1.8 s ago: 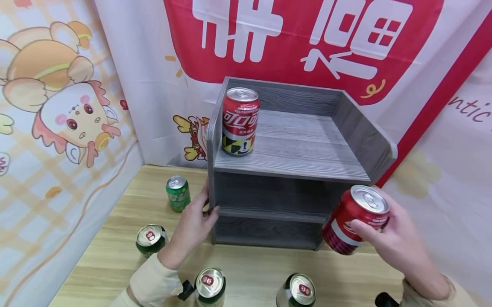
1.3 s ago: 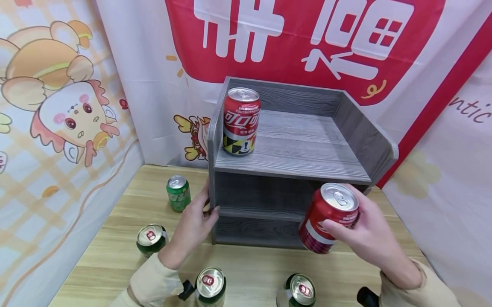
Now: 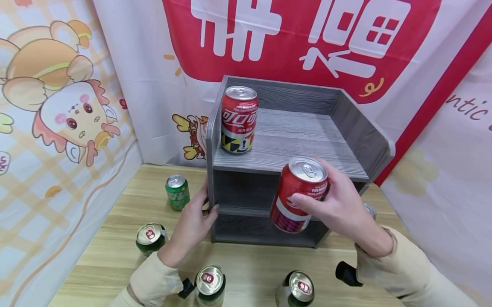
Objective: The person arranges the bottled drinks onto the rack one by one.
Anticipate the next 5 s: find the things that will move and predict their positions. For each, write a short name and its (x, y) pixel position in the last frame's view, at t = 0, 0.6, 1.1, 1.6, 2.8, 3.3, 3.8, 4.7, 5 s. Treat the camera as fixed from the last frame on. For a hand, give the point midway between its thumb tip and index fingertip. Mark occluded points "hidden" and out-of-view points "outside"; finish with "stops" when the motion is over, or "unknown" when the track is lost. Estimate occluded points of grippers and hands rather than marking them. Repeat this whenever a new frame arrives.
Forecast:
red Coca-Cola can with purple stripes: (298, 195) (302, 167) (304, 138) (299, 123) (295, 126) stops
right hand: (288, 179) (294, 149) (297, 119) (293, 105) (289, 109) stops

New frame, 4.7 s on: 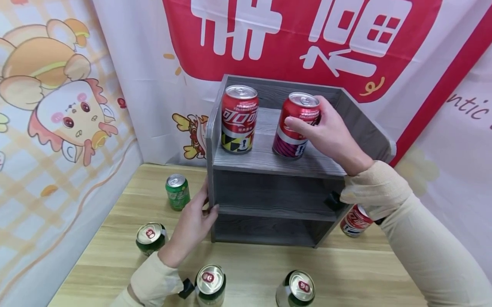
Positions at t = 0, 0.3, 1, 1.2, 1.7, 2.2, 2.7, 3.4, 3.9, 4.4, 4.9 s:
right hand: (291, 109) (292, 110) (306, 120) (312, 126) (322, 141) (328, 154) (332, 170) (346, 184) (362, 192) (377, 195) (388, 192)

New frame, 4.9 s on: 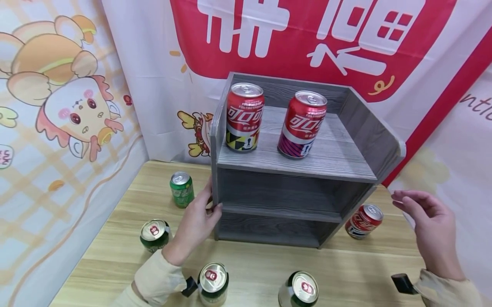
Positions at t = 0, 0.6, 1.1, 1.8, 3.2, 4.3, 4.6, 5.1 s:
red Coca-Cola can with purple stripes: (364, 222) (364, 222) (364, 222) (361, 221) (362, 221) (367, 225) (371, 223) (378, 224)
right hand: (397, 195) (394, 199) (380, 204) (365, 207) (363, 211) (365, 212) (368, 211) (374, 211)

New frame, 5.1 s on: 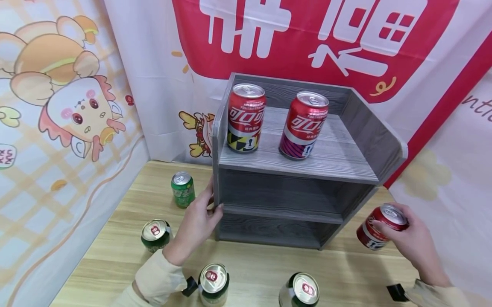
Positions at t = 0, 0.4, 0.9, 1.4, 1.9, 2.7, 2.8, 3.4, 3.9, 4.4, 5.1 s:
red Coca-Cola can with purple stripes: (381, 227) (388, 229) (384, 237) (374, 238) (362, 242) (344, 244) (343, 244) (350, 227) (358, 204) (369, 177) (369, 149)
right hand: (375, 213) (381, 214) (376, 221) (366, 223) (355, 228) (334, 229) (333, 228) (338, 209) (348, 182) (359, 154) (363, 121)

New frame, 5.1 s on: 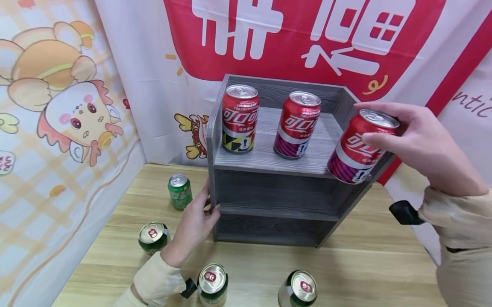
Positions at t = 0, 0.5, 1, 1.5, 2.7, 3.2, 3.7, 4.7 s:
red Coca-Cola can with purple stripes: (362, 147) (354, 140) (349, 137) (349, 137) (350, 131) stops
right hand: (356, 119) (345, 116) (342, 115) (343, 113) (344, 108) stops

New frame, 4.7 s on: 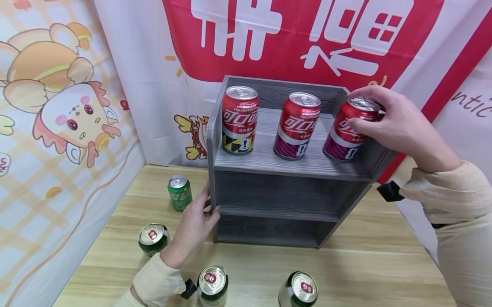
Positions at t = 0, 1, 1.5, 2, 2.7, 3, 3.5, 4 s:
right hand: (344, 108) (350, 105) (363, 100) (374, 109) (354, 155) (343, 182) (326, 223) (319, 252)

